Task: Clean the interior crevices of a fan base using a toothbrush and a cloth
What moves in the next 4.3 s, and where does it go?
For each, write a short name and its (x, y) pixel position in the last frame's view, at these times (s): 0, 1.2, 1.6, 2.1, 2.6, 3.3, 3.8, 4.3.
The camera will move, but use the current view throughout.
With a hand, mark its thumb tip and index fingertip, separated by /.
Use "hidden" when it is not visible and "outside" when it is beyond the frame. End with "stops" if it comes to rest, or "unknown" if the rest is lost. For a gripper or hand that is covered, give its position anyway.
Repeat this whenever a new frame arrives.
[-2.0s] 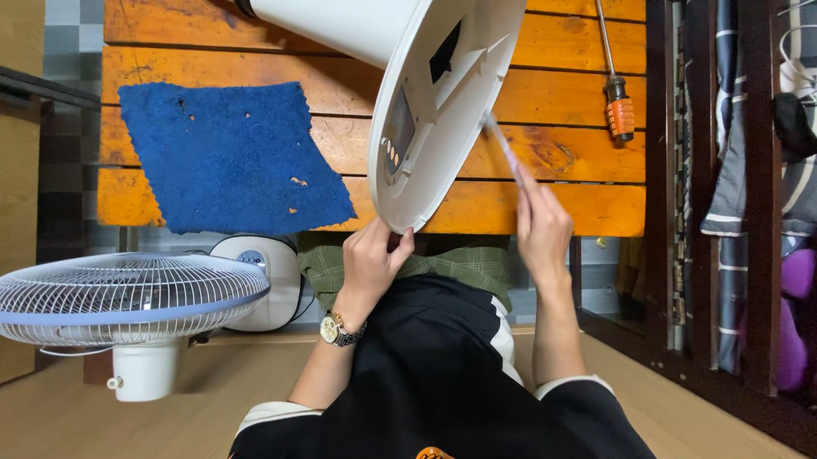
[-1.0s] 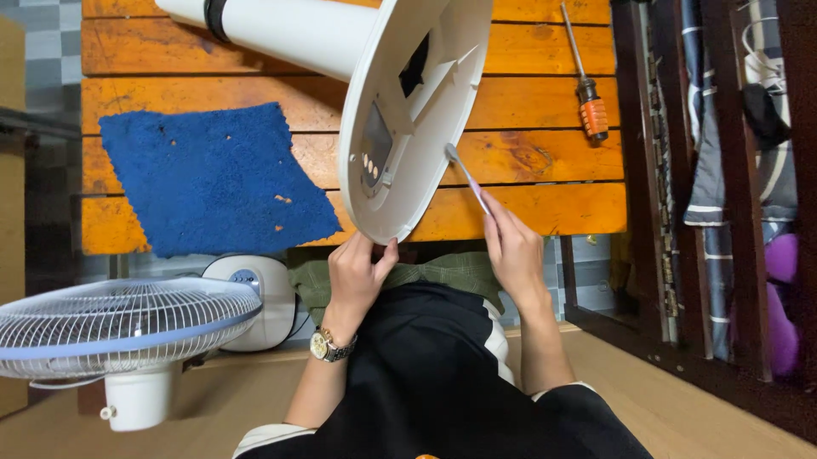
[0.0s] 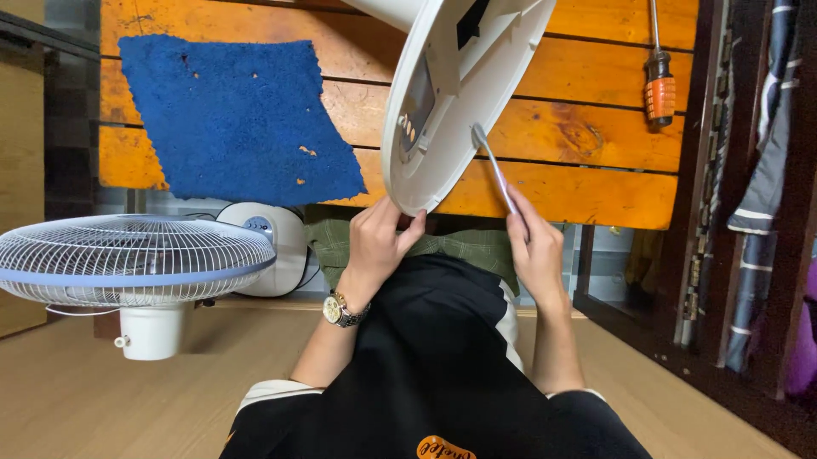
pink and gray toothbrush: (499, 177) (464, 215) (447, 218) (439, 210) (433, 209) (430, 212) (431, 209) (432, 205)
right hand: (515, 218)/(508, 192) (488, 242)/(476, 217) (467, 245)/(460, 222) (462, 239)/(453, 215) (453, 241)/(445, 216) (450, 247)/(445, 221) (454, 245)/(446, 221) (456, 240)/(450, 214)

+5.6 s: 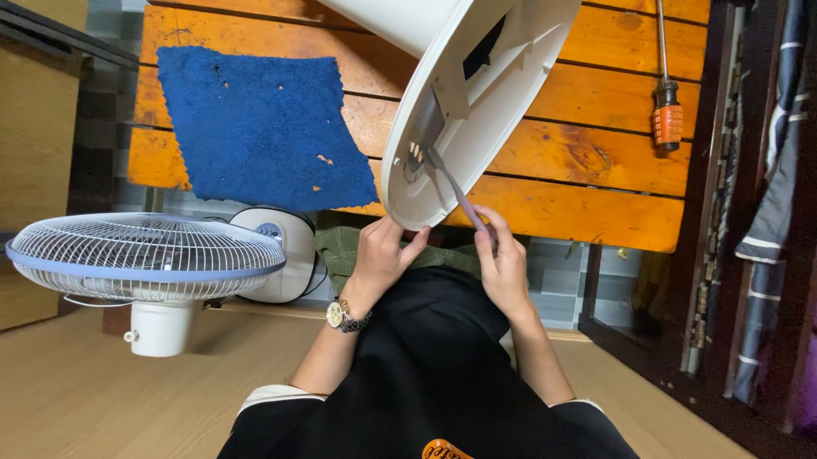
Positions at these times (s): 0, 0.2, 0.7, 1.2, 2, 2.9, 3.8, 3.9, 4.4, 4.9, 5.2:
pink and gray toothbrush: (461, 198) (450, 196) (455, 166) (452, 166) (465, 158) (491, 179) (478, 160) (476, 154) (475, 159) (489, 164) (498, 144)
right hand: (478, 234)/(475, 209) (465, 233)/(464, 205) (470, 211)/(469, 182) (470, 210)/(467, 182) (487, 203)/(483, 172) (526, 213)/(514, 187) (506, 204)/(499, 178) (503, 199)/(496, 172) (490, 204)/(487, 177) (498, 202)/(498, 181) (514, 177)/(514, 157)

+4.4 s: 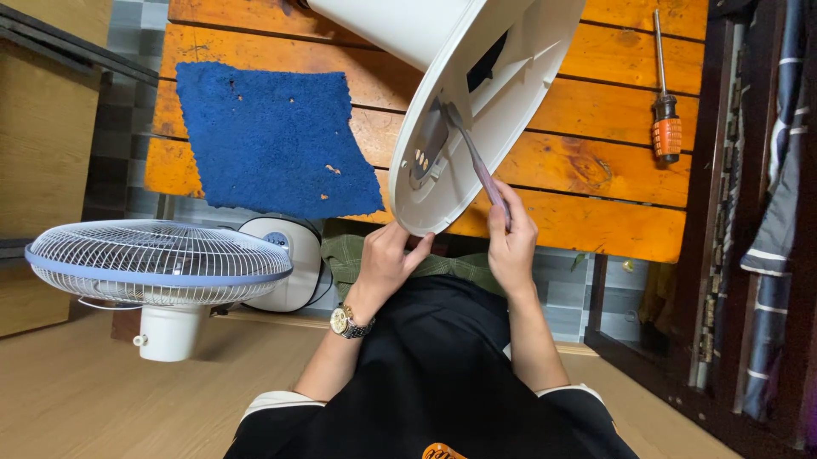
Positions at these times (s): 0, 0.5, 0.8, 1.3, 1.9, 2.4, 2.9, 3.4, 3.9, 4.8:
pink and gray toothbrush: (479, 164) (493, 170) (501, 150) (512, 142) (511, 174) (503, 174) (507, 176) (500, 190) (508, 259) (388, 222)
left hand: (432, 233)/(418, 233) (436, 227)/(422, 225) (439, 227)/(415, 236) (439, 227)/(414, 238) (433, 225)/(419, 230) (431, 228)/(417, 231) (428, 230)/(413, 234) (429, 230)/(413, 233) (410, 221)/(401, 218) (335, 148)/(317, 112)
right hand: (494, 208)/(491, 183) (502, 207)/(502, 186) (517, 183)/(517, 163) (531, 173)/(529, 152) (530, 207)/(525, 187) (528, 206)/(516, 189) (529, 205)/(517, 191) (529, 218)/(513, 207) (539, 285)/(512, 270) (413, 249)/(398, 223)

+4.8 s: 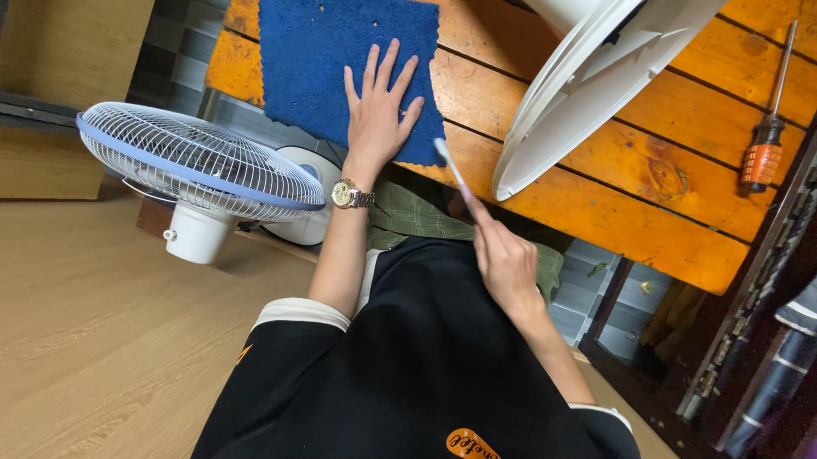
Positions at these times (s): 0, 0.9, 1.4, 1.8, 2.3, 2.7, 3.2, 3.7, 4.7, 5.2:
pink and gray toothbrush: (465, 191) (495, 211) (466, 188) (460, 181) (462, 180) (467, 181) (469, 177) (438, 183) (449, 177) (452, 177)
left hand: (420, 100)/(413, 56) (424, 96)/(416, 52) (424, 96)/(415, 54) (415, 107)/(417, 96) (433, 128)/(430, 128) (410, 103)/(413, 109) (428, 132)/(427, 132) (395, 144)/(396, 143) (361, 130)/(345, 92) (346, 111)/(314, 79)
right hand: (482, 226)/(477, 195) (524, 235)/(497, 219) (493, 220)/(481, 200) (477, 216)/(476, 189) (486, 217)/(477, 194) (489, 218)/(481, 194) (487, 217)/(482, 192) (458, 221)/(454, 195) (467, 213)/(459, 187) (468, 216)/(469, 189)

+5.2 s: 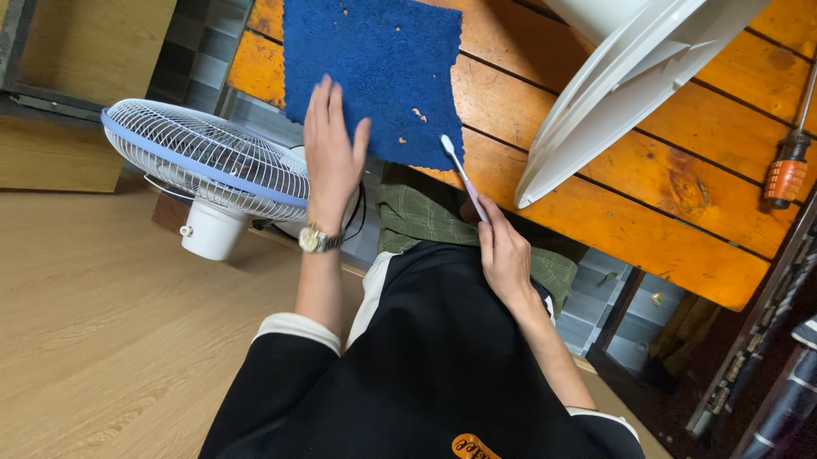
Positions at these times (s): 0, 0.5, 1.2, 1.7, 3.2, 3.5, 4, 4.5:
pink and gray toothbrush: (468, 186) (465, 187) (467, 192) (447, 149) (467, 192) (447, 154) (498, 241) (600, 254)
left hand: (366, 118)/(336, 85) (337, 113)/(303, 81) (385, 65)/(351, 25) (407, 74)/(383, 27) (442, 62)/(443, 21) (441, 63)/(442, 21) (439, 60)/(445, 20) (464, 51)/(478, 70)
right hand: (483, 226)/(484, 198) (481, 225)/(483, 196) (480, 226)/(484, 196) (458, 189)/(454, 155) (477, 230)/(474, 195) (454, 192)/(454, 158) (538, 283)/(520, 254) (633, 281)/(610, 257)

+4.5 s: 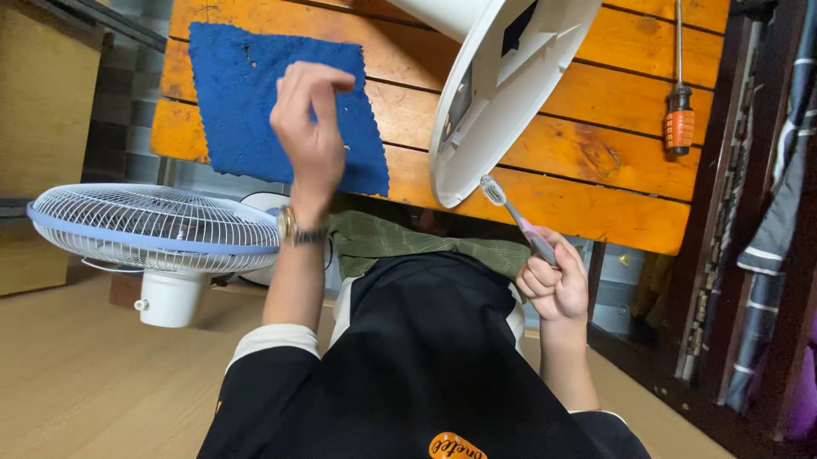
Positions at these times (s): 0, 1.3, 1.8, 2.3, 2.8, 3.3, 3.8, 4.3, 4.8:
pink and gray toothbrush: (525, 227) hidden hidden (583, 192) (539, 188) (554, 154) (497, 213) (527, 194) (498, 222)
white fan base with column: (504, 71) (504, 71) (504, 71) (504, 71) (509, 65) (500, 80) (493, 83) stops
left hand: (331, 74)/(355, 88) (445, 211)/(451, 191) (439, 198)/(442, 189) (449, 186)/(399, 132) (452, 182)/(423, 117) (442, 195)/(405, 122) stops

